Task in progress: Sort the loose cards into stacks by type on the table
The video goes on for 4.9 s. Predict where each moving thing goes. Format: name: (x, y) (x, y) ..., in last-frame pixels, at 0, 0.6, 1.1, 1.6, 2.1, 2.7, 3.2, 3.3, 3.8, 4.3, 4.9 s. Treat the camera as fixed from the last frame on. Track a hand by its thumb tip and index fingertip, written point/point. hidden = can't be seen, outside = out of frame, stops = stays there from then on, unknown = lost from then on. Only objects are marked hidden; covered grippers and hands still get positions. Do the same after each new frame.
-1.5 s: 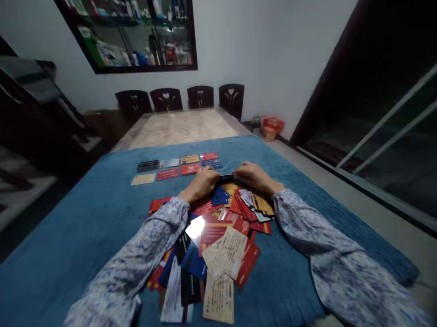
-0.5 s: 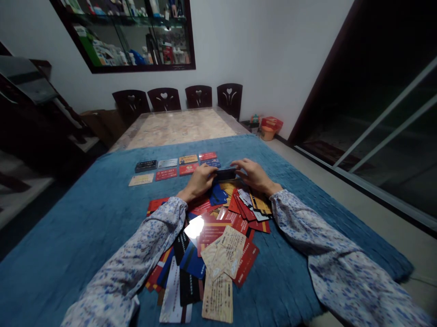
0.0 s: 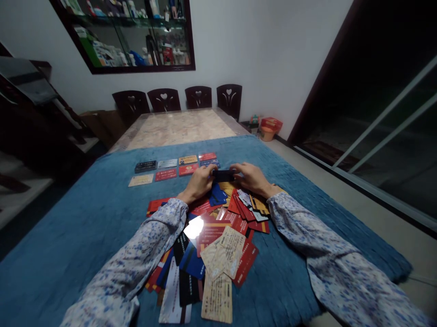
small stack of blue cards: (223, 175) (223, 175) (223, 174) (224, 175) (223, 177) (218, 172) (211, 167) stops
left hand: (211, 178)/(218, 171) (212, 182)/(216, 169) (214, 182)/(218, 168) (215, 183)/(216, 171) (214, 185)/(215, 175) (208, 180)/(209, 171) (203, 176)/(203, 168) (203, 176)/(203, 167) (203, 173)/(202, 165) stops
right hand: (235, 175)/(228, 170) (234, 180)/(226, 169) (233, 181)/(227, 167) (234, 182)/(229, 169) (233, 184)/(229, 172) (227, 180)/(224, 168) (221, 175)/(218, 165) (220, 174)/(217, 164) (220, 171)/(215, 161) (219, 171)/(215, 163) (220, 170)/(217, 165)

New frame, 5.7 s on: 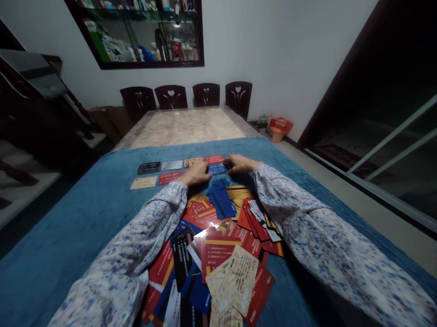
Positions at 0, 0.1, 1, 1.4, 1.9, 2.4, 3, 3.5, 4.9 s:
small stack of yellow cards: (238, 193) (238, 193) (238, 193) (238, 193) (238, 193) (237, 194) (236, 193) (235, 190) (235, 185)
left hand: (210, 176)/(209, 171) (211, 176)/(209, 171) (217, 179)/(218, 173) (226, 188)/(227, 180) (233, 196)/(232, 193) (234, 197)/(232, 197) (230, 195)/(230, 193) (228, 194)/(229, 192) (218, 185)/(227, 185)
right hand: (228, 174)/(222, 166) (228, 174)/(222, 166) (241, 171)/(237, 173) (245, 180)/(242, 180) (243, 188)/(239, 185) (242, 192)/(239, 188) (241, 194)/(236, 187) (241, 195)/(237, 187) (245, 185)/(238, 185)

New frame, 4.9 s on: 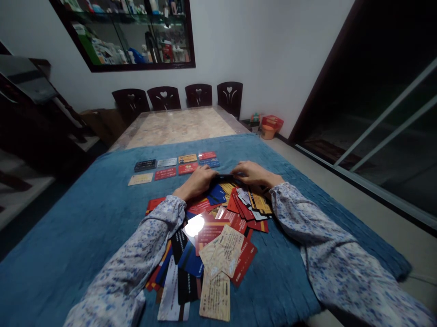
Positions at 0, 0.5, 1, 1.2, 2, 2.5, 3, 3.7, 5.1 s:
small stack of yellow cards: (225, 176) (224, 175) (225, 174) (225, 172) (231, 168) (227, 173) (223, 176) (224, 175) (222, 173)
left hand: (210, 178)/(218, 178) (209, 178)/(216, 179) (212, 176)/(215, 179) (213, 176)/(216, 179) (216, 176)/(220, 174) (219, 176)/(222, 175) (220, 178)/(223, 179) (213, 178)/(217, 177) (209, 177)/(215, 170)
right hand: (235, 177)/(229, 177) (237, 176)/(229, 177) (236, 174)/(231, 175) (235, 171)/(233, 173) (231, 164)/(228, 163) (223, 172)/(223, 171) (223, 174)/(222, 173) (235, 172)/(229, 172) (232, 172)/(227, 167)

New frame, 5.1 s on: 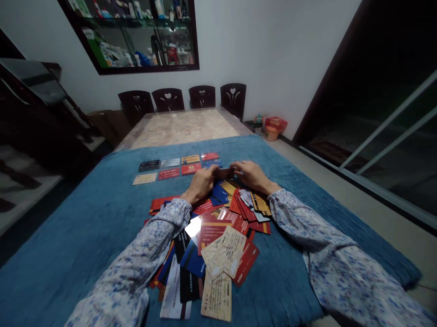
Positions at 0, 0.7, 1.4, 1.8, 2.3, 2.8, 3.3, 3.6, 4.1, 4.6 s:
small stack of yellow cards: (225, 174) (225, 172) (226, 169) (229, 164) (229, 154) stops
left hand: (211, 178)/(218, 171) (211, 177)/(219, 168) (213, 177)/(220, 166) (217, 173)/(221, 160) (220, 163)/(223, 154) (223, 160)/(222, 157) (222, 159)/(222, 157) (221, 159)/(222, 157) (221, 160)/(222, 158) (223, 157)/(223, 158)
right hand: (235, 172)/(229, 168) (231, 178)/(226, 166) (233, 173)/(229, 164) (236, 169)/(230, 158) (236, 160)/(231, 150) (235, 158)/(231, 153) stops

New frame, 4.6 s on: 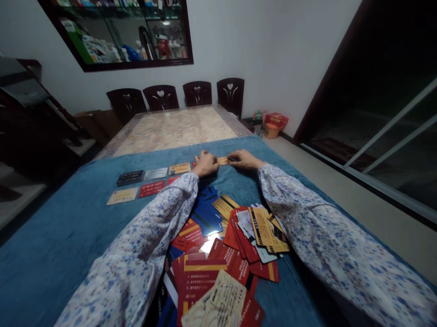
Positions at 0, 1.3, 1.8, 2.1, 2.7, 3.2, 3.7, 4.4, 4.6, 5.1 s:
yellow cards with black stripe: (268, 230) (268, 230) (268, 230) (268, 230) (276, 221) (274, 211) (271, 208) (263, 193) (262, 191) (262, 187)
left hand: (218, 165)/(219, 165) (240, 183)/(245, 179) (261, 205)/(269, 199) (279, 223)/(286, 222) (273, 223)/(274, 222) (273, 219)/(261, 215) (263, 208)/(256, 212) (246, 193)/(250, 197) (243, 191)/(250, 192) (243, 190)/(249, 193)
right hand: (229, 164)/(226, 161) (251, 172)/(246, 170) (272, 187)/(266, 188) (280, 198)/(275, 200) (285, 218)/(273, 210) (281, 218)/(271, 205) (280, 208)/(270, 205) (273, 195)/(268, 193) (270, 196)/(267, 194) (274, 186)/(271, 185)

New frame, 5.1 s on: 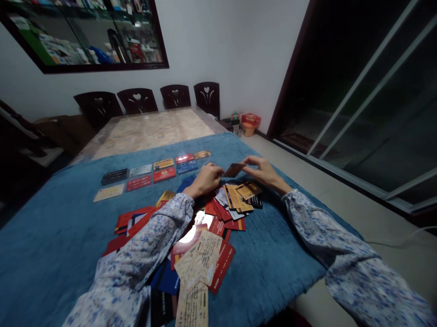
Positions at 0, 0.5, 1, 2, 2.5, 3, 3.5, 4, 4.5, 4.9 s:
yellow cards with black stripe: (234, 170) (230, 170) (223, 172) (224, 172) (225, 172) (224, 170) (212, 168) (188, 166) (172, 165) (168, 164)
left hand: (219, 175)/(225, 177) (220, 171)/(226, 167) (219, 173)/(222, 172) (212, 177)/(217, 169) (213, 179)/(216, 170) (213, 178)/(216, 171) (200, 176)/(204, 167) (178, 175)/(181, 168) (168, 174)/(168, 169) (160, 173)/(162, 167)
right hand: (242, 168)/(240, 168) (231, 168)/(229, 168) (226, 170)/(224, 170) (235, 174)/(230, 166) (233, 176)/(226, 166) (232, 176)/(227, 164) (221, 174)/(216, 163) (198, 171)/(192, 161) (185, 168)/(182, 164) (179, 167)/(177, 164)

